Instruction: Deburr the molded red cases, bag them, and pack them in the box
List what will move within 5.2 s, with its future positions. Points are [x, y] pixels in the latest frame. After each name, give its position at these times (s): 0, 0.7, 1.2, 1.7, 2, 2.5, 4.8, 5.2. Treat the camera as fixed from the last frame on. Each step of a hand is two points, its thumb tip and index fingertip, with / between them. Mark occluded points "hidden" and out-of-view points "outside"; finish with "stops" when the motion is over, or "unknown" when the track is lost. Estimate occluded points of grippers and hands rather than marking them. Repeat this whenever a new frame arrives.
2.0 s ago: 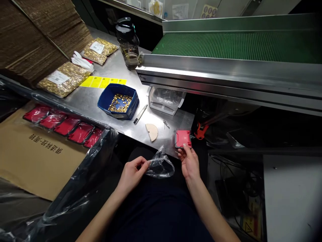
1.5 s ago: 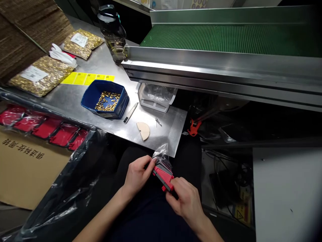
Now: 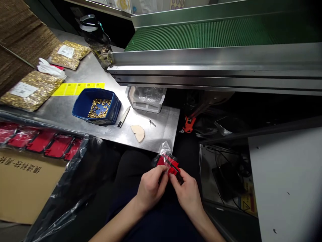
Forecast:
red molded case with black trim: [168, 165] [167, 145] [166, 146] [163, 147] [160, 146] [158, 145] outside outside
clear plastic bag: [165, 155] [163, 144] [165, 146] [165, 146] [163, 146] [161, 145] outside outside
left hand: [166, 173]/[169, 171] [159, 148]/[157, 153] [159, 142]/[154, 145] [152, 144]/[150, 150] [150, 143]/[149, 148] [162, 152]/[164, 142] outside outside
right hand: [172, 174]/[170, 175] [167, 149]/[168, 143] [177, 153]/[174, 142] [184, 145]/[181, 148] [182, 144]/[180, 146] [169, 144]/[168, 139] unknown

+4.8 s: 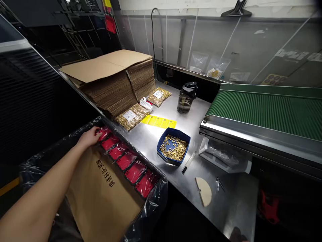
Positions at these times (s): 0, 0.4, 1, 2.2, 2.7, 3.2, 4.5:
left hand: [104, 131]/[101, 130] [109, 134]/[104, 127] [205, 179]/[194, 162] unknown

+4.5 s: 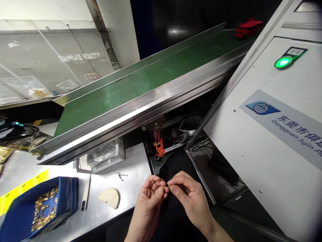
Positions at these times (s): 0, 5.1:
left hand: [165, 189]/[160, 181] [244, 107]/[248, 80]

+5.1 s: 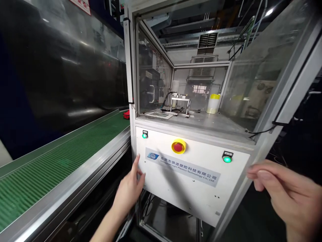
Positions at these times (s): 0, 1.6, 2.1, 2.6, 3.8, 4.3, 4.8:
red molded case with black trim: [127, 115] [127, 115] [103, 133] outside hidden hidden outside
right hand: [249, 170]/[242, 170] [94, 131]/[97, 129] unknown

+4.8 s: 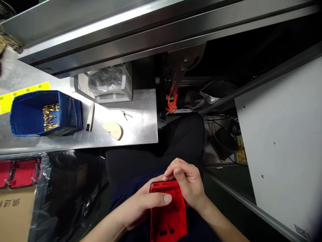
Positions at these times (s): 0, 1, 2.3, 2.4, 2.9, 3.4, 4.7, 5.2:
red molded case with black trim: [168, 210] [165, 212] [163, 204] [163, 204] [147, 200] [142, 195] [155, 195] [155, 194]
small metal nail clipper: [126, 115] [126, 115] [126, 115] [126, 115] [129, 117] [147, 132] [150, 181] [162, 141]
left hand: [172, 199]/[179, 187] [164, 201]/[174, 187] [150, 172]/[171, 179] [146, 168]/[170, 178] [132, 167]/[154, 174] [116, 166]/[143, 171] [150, 202]/[160, 175] [138, 201]/[156, 172]
right hand: [175, 169]/[167, 180] [168, 167]/[162, 181] [183, 155]/[187, 149] [186, 151]/[186, 148] [126, 122]/[129, 118] [142, 135]/[145, 133] [154, 185]/[146, 185] [160, 148]/[159, 142]

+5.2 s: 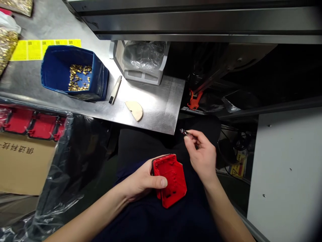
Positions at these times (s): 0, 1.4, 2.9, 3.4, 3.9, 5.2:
red molded case with black trim: [170, 180] [165, 185] [143, 155] [163, 154] [170, 157] [163, 165]
small metal nail clipper: [186, 133] [162, 160] [154, 108] stops
left hand: [167, 183]/[177, 160] [167, 182]/[176, 175] [127, 135]/[145, 135] [150, 145]/[159, 135] [156, 144]/[167, 142] [166, 178]/[170, 151]
right hand: [185, 139]/[184, 133] [173, 160]/[167, 156] [153, 166]/[147, 166] [166, 162]/[164, 158] [172, 160]/[171, 161] [165, 163]/[174, 170]

